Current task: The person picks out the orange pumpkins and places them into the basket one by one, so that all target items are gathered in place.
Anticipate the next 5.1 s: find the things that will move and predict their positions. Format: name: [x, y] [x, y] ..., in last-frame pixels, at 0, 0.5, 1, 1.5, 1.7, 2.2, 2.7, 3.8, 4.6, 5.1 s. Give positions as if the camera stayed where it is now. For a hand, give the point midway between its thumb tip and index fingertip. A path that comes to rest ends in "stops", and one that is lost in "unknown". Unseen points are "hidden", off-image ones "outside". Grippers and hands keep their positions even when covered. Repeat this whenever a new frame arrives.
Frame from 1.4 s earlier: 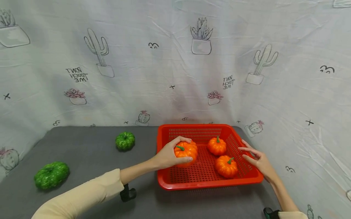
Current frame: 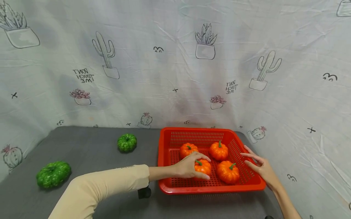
orange pumpkin: [201, 169] [203, 167] [201, 170] [200, 170] [199, 171] [197, 175] [196, 176] [195, 176] stops
left hand: [209, 171] [209, 169] [209, 169] [206, 170] [205, 171] [203, 176] [202, 179] [197, 180] [192, 176] [185, 167]

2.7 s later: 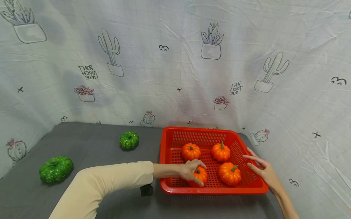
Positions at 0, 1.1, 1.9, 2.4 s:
left hand: [204, 180] [198, 181] [193, 176] [187, 167]

